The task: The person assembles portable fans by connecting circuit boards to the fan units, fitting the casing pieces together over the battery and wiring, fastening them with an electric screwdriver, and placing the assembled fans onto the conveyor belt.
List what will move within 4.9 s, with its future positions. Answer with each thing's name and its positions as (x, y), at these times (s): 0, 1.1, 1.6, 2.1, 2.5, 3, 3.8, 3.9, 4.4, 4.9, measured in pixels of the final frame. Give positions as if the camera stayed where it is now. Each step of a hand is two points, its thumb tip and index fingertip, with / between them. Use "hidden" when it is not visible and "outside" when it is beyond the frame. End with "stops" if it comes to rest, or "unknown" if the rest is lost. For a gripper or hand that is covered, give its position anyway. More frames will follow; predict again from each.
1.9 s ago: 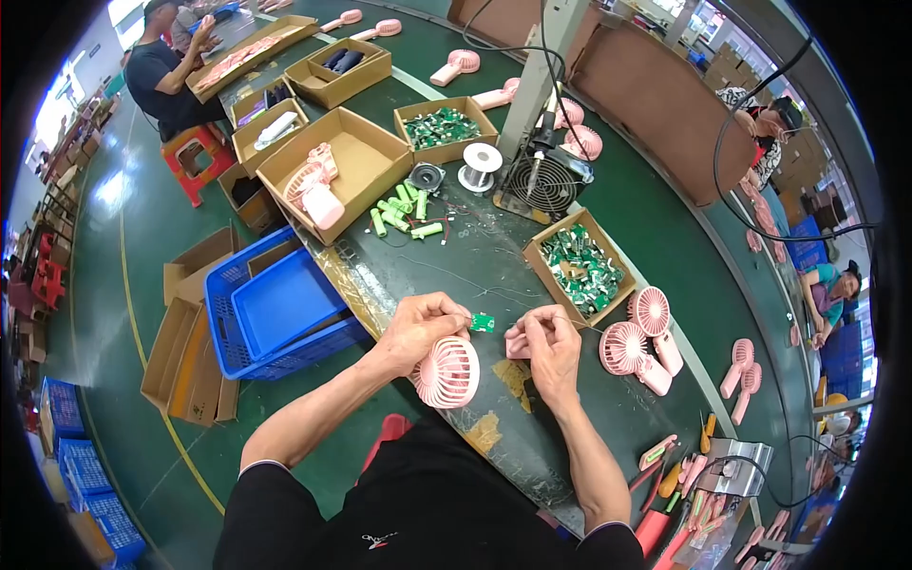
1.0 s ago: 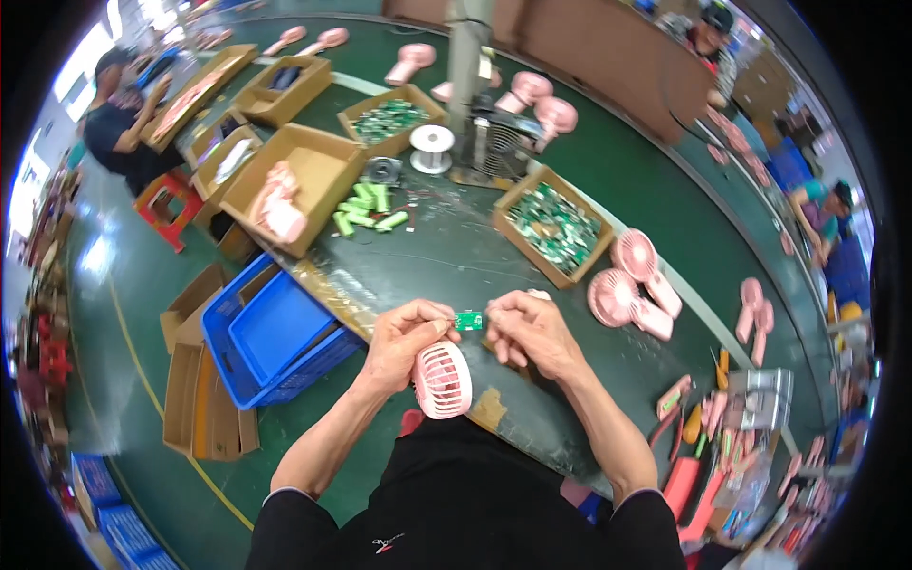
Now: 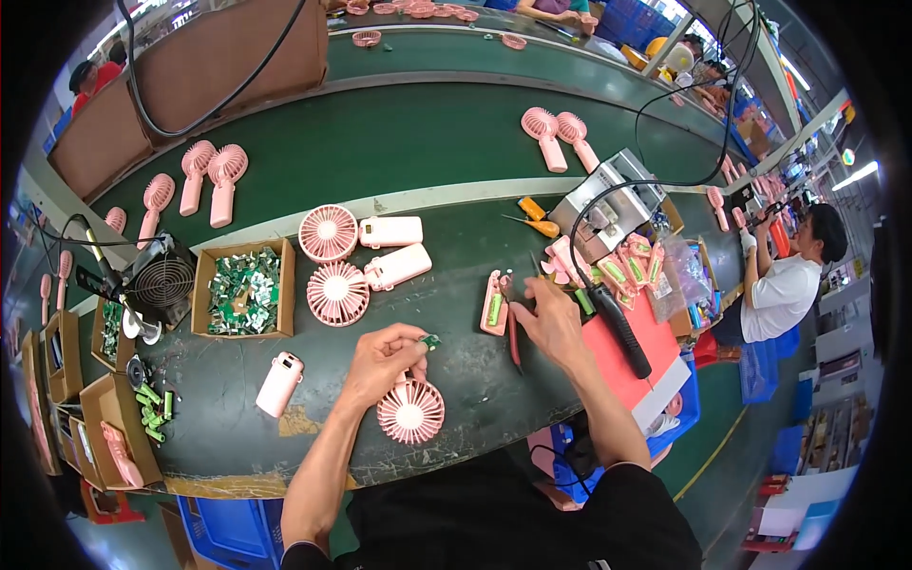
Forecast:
small green circuit board: (430, 342) (425, 327) (420, 331) (410, 333) (409, 332) (406, 335) (406, 340) stops
pink handle half with green battery: (496, 304) (493, 305) (449, 339) (449, 341) (445, 344) (433, 352) (437, 351) (435, 352) (426, 355) (428, 356)
left hand: (422, 348)/(428, 341) (421, 333)/(425, 327) (411, 343)/(414, 332) (406, 352)/(402, 327) (410, 350)/(408, 321) (407, 345)/(404, 327) (409, 349)/(408, 333) stops
right hand: (518, 304)/(531, 284) (504, 275)/(507, 269) (444, 324)/(435, 317) (441, 332)/(438, 330) (444, 332)/(440, 329) (429, 339)/(425, 337) stops

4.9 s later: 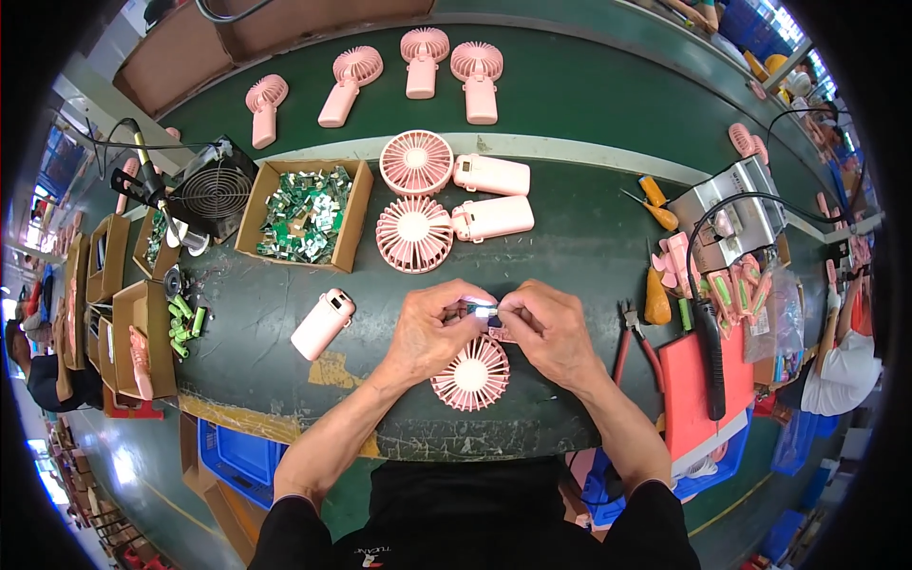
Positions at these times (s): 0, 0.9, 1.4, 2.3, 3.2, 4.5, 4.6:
pink round fan head: (472, 373) (459, 354) (459, 354) (563, 327) (535, 355) (486, 331) (484, 330)
small green circuit board: (480, 309) (500, 356) (510, 383) (525, 396) (510, 419) (509, 403) (507, 401)
pink handle half with green battery: (504, 333) (518, 383) (481, 423) (496, 410) (474, 404) (467, 422) (467, 420)
left hand: (483, 322)/(489, 302) (499, 405)/(504, 376) (488, 405)/(506, 408) (513, 393)/(517, 395) (494, 410)/(496, 386) (483, 377)/(494, 386) (483, 376)/(494, 384)
right hand: (506, 310)/(510, 309) (538, 348)/(536, 339) (536, 374)/(534, 363) (633, 323)/(550, 245) (600, 328)/(518, 255) (545, 375)/(542, 335) (542, 398)/(538, 359)

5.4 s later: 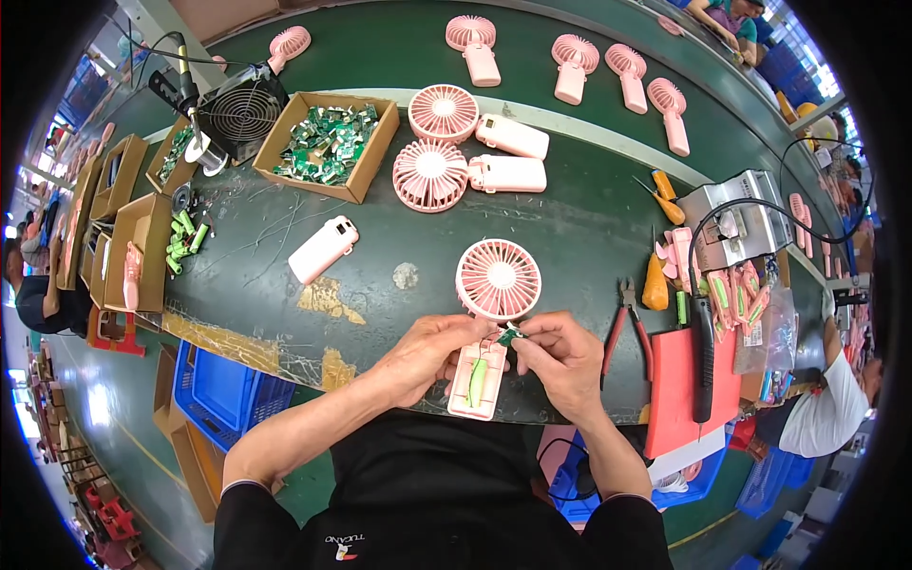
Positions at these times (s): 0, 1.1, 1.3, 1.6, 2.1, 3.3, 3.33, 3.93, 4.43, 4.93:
pink round fan head: (499, 279) (499, 283) (495, 280) (496, 280) (498, 279) (490, 278) (490, 276) (480, 277) (478, 281) (461, 284)
pink handle half with green battery: (477, 379) (497, 381) (497, 377) (499, 377) (499, 377) (493, 378) (495, 377) (488, 369) (493, 365) (496, 357)
left hand: (485, 325)/(500, 332) (503, 358)/(515, 349) (500, 358)/(513, 344) (499, 357)/(513, 345) (497, 361)/(513, 344) (498, 339)/(507, 347) (500, 338)/(507, 346) (491, 343)/(496, 343) (498, 348)/(501, 347) (493, 343)/(499, 325)
right hand: (518, 346)/(524, 327) (517, 354)/(518, 343) (511, 356)/(513, 345) (513, 356)/(515, 348) (514, 356)/(512, 350) (517, 345)/(515, 341) (519, 343)/(516, 340) (510, 341)/(507, 340) (513, 345)/(518, 342) (517, 339)/(524, 331)

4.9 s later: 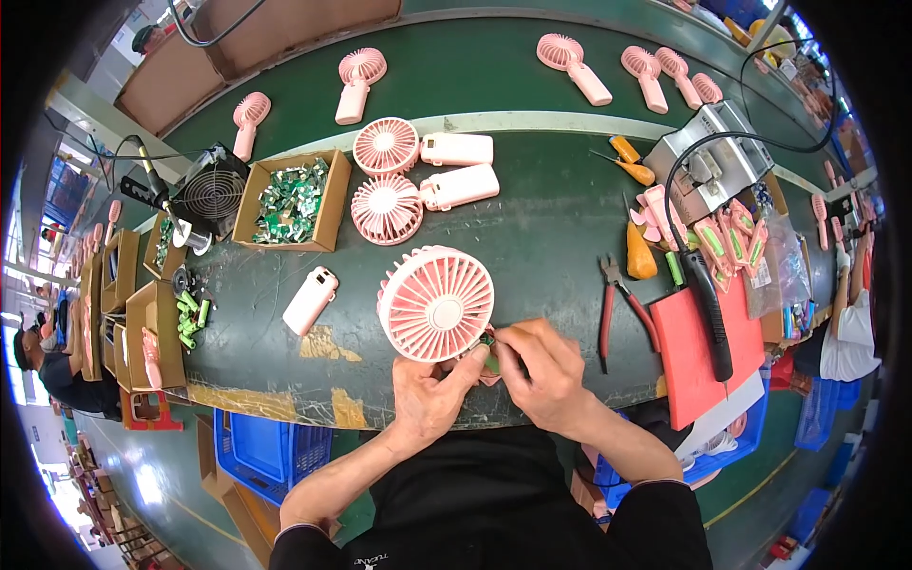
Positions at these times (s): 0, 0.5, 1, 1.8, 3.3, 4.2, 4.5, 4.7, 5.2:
pink round fan head: (436, 304) (429, 308) (446, 323) (336, 336) (344, 326) (352, 314) stops
small green circuit board: (487, 339) hidden hidden hidden (393, 360) hidden hidden hidden hidden
pink handle half with green battery: (487, 365) hidden hidden hidden (410, 389) (426, 361) (410, 356) (411, 354) hidden
pink handle cover with display window: (311, 301) (311, 301) (311, 301) (311, 301) (483, 320) (455, 336) (436, 341) (432, 343) (425, 344)
left hand: (479, 353)/(484, 334) (477, 349)/(469, 318) (482, 351)/(451, 314) (376, 374)/(364, 338) (384, 362)/(398, 362) (387, 330)/(416, 327) (369, 325)/(411, 321) stops
right hand: (503, 343)/(505, 335) (498, 354)/(492, 323) (494, 371)/(490, 323) (431, 368)/(415, 349) (501, 338)/(485, 294) (465, 362)/(464, 323) (447, 362)/(444, 324) (445, 362)/(441, 326) (437, 358)/(434, 328)

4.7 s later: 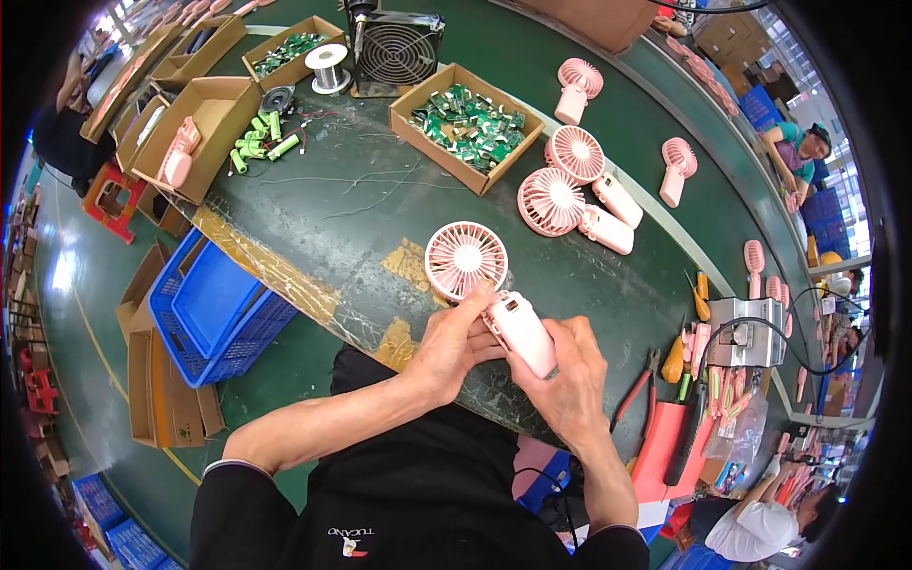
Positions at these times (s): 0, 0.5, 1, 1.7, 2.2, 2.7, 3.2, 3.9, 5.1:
pink handle cover with display window: (523, 333) (513, 330) (478, 318) (494, 324) (503, 329) (518, 333) (523, 330) (523, 333) (506, 328)
left hand: (482, 284)/(506, 302) (480, 282)/(504, 304) (468, 288)/(474, 291) (480, 295)/(484, 300) (494, 298)/(498, 300) (506, 299)/(514, 307) (513, 299)/(520, 310) (512, 302)/(519, 314) (498, 298)/(504, 311)
right hand: (522, 355)/(544, 325) (513, 348)/(532, 323) (487, 345)/(512, 326) (494, 351)/(517, 336) (504, 352)/(525, 334) (513, 354)/(536, 337) (518, 352)/(540, 335) (519, 354)/(539, 340) (502, 347)/(526, 338)

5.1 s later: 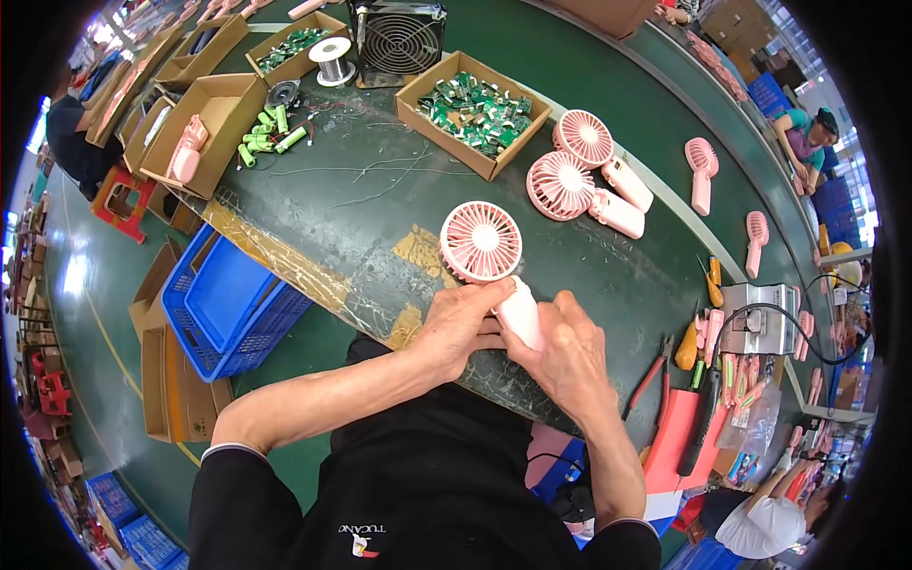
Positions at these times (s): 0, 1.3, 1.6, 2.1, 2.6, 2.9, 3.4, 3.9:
pink round fan head: (480, 242) (477, 244) (478, 243) (477, 243) (476, 242) (480, 243) (469, 241) (437, 263)
right hand: (515, 332)/(539, 323) (512, 332)/(542, 321) (510, 333)/(540, 324) (509, 335)/(538, 323) (510, 338)/(539, 325) (510, 337)/(538, 324) (503, 345)/(532, 322) (496, 351)/(538, 314)

